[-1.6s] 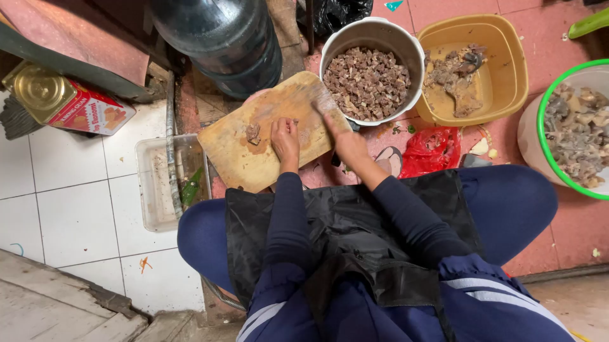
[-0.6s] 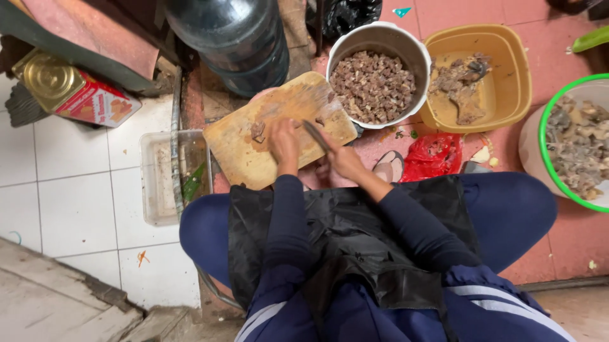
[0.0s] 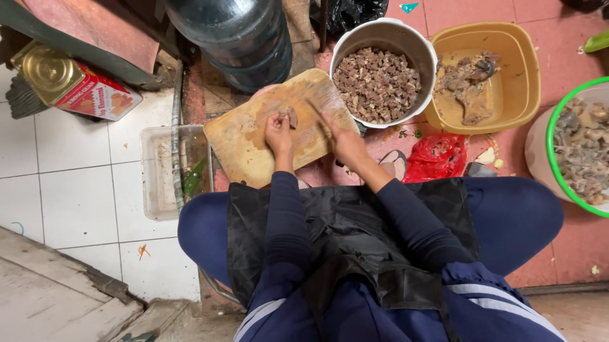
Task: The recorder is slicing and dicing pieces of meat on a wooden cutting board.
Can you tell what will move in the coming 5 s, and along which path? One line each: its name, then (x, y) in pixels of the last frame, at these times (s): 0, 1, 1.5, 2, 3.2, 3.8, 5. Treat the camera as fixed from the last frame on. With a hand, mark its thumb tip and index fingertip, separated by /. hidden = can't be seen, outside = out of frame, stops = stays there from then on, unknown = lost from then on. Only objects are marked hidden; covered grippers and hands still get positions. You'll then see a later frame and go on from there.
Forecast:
red-handled kitchen knife: (324, 120) (303, 129) (300, 131) (323, 117) (319, 130) (343, 112) (320, 135)
brown chunk of meat: (287, 118) (267, 118) (280, 117) (302, 118) (302, 120) (300, 118) (298, 124)
left hand: (287, 116)/(279, 112) (261, 126)/(256, 123) (289, 131)/(287, 130) (307, 120)/(303, 113) (306, 122)/(305, 118) (303, 127)/(299, 116) (304, 121)/(301, 119)
right hand: (329, 135)/(320, 110) (322, 144)/(304, 125) (317, 139)/(297, 127) (331, 132)/(321, 111) (334, 143)/(319, 124) (346, 133)/(339, 110) (331, 148)/(319, 130)

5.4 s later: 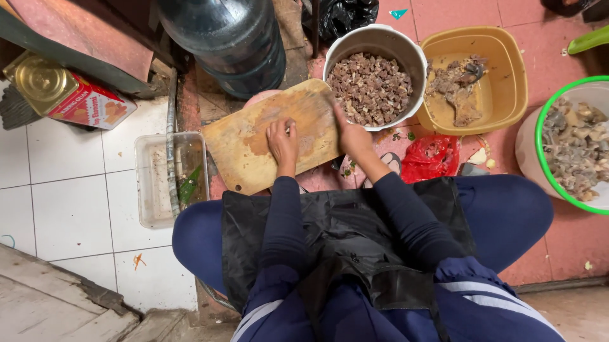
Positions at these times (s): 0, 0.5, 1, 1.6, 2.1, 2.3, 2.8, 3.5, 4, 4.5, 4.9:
red-handled kitchen knife: (338, 114) (299, 131) (292, 130) (292, 128) (322, 128) (322, 127) (310, 144) (311, 158) (327, 130) (305, 137) (303, 131)
brown chunk of meat: (288, 126) (283, 124) (280, 123) (281, 123) (293, 118) (289, 124) (293, 129) (297, 121) (297, 113) (289, 121) (285, 120)
left hand: (295, 125)/(289, 119) (281, 124)/(279, 118) (284, 124)/(281, 121) (285, 125)/(283, 123) (299, 126)/(288, 115) (289, 128)/(286, 118) (293, 134)/(292, 130) (292, 121)/(298, 114) (298, 120)/(295, 114) (288, 129)/(289, 124) (287, 126)/(287, 122)
right hand: (346, 128)/(336, 103) (314, 149)/(299, 129) (311, 148)/(294, 127) (309, 144)/(293, 125) (334, 146)/(325, 126) (335, 145)/(323, 125) (326, 154)/(308, 139) (323, 169)/(310, 151) (335, 146)/(327, 124) (322, 149)/(305, 131) (319, 147)/(305, 128)

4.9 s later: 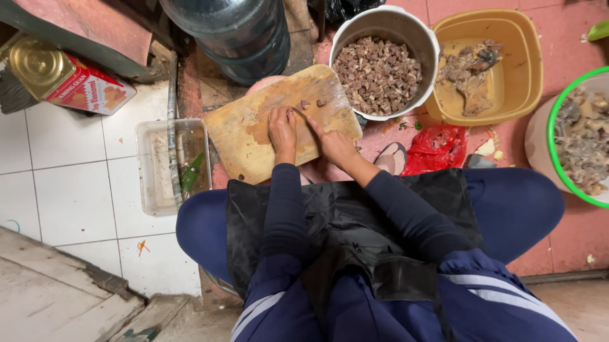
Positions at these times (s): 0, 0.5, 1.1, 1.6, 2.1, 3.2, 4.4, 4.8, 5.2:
red-handled kitchen knife: (307, 123) (318, 118) (430, 23) (597, 193) hidden hidden outside (500, 77) (492, 106)
left hand: (292, 117)/(291, 113) (282, 117)/(276, 109) (305, 109)/(303, 97) (321, 108)/(320, 95) (319, 107)/(319, 97) (316, 107)/(315, 97) (314, 107)/(312, 92) (366, 69)/(372, 53) (446, 65)/(459, 51)
right hand: (325, 140)/(309, 120) (331, 136)/(319, 114) (401, 80)/(404, 30) outside unknown

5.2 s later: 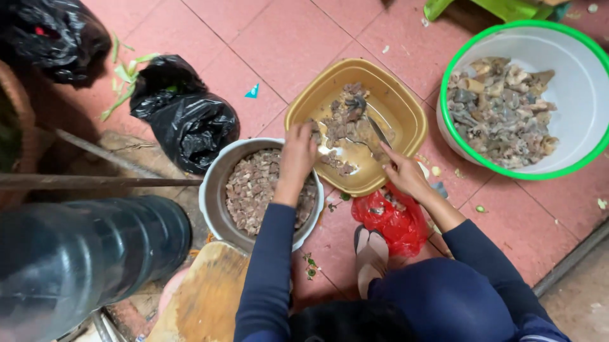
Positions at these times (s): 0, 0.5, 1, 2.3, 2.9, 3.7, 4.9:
red-handled kitchen knife: (382, 139) (386, 140) (392, 135) (215, 281) (236, 257) (230, 280) (234, 287)
small scrap of meat: (341, 164) (335, 150) (349, 142) (207, 275) (210, 275) (210, 276) (217, 280)
left hand: (313, 144)/(312, 128) (343, 164)/(342, 166) (348, 130)/(352, 130) (220, 265)/(203, 268) (219, 266)/(208, 267) (221, 268)/(209, 268) (208, 274)/(206, 273)
right hand: (385, 172)/(380, 146) (389, 171)/(383, 150) (390, 170)/(387, 147) (244, 284)/(221, 276) (257, 271)/(239, 253) (259, 287)/(236, 276) (256, 301)/(241, 284)

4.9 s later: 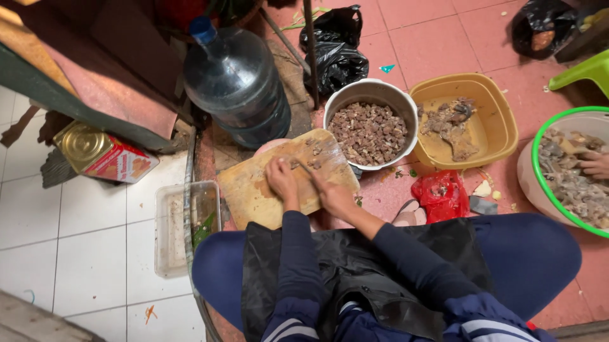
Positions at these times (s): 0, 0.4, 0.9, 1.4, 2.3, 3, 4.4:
red-handled kitchen knife: (309, 172) (337, 145) (432, 113) (410, 130) (413, 128) (468, 131) (476, 147)
left hand: (283, 159)/(282, 158) (273, 168)/(270, 164) (275, 158)/(270, 151) (283, 151)/(278, 143) (296, 147)/(293, 137) (414, 144)/(417, 141) (425, 173)/(424, 171)
right hand: (320, 191)/(312, 175) (344, 166)/(341, 143) (429, 129)/(427, 126) (405, 142)/(409, 146) (421, 141)/(418, 142) (471, 146)/(468, 141) (469, 161)/(470, 157)

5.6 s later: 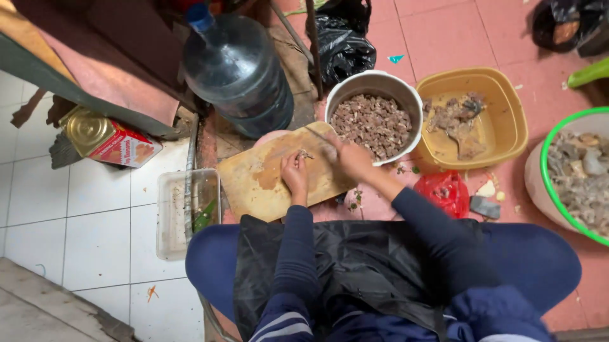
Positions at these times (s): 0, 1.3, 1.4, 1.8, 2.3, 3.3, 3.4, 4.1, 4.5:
red-handled kitchen knife: (326, 141) (314, 165) (314, 165) (317, 167) (330, 141) (502, 104) (504, 103) (525, 105) (501, 149)
meat piece with white fat: hidden hidden hidden hidden hidden hidden hidden (456, 127) (477, 138)
left hand: (304, 157)/(298, 150) (302, 158)/(302, 152) (302, 158)/(302, 152) (301, 158)/(301, 153) (285, 153)/(281, 147) (420, 111)/(422, 107) (413, 118)/(414, 116) (447, 141)/(441, 130) (467, 154)/(470, 129)
right hand: (337, 161)/(328, 136) (330, 178)/(316, 161) (331, 177)/(315, 161) (326, 182)/(319, 167) (336, 158)/(327, 139) (509, 125)/(503, 100) (511, 126)/(506, 100) (518, 124)/(540, 97) (487, 161)/(483, 166)

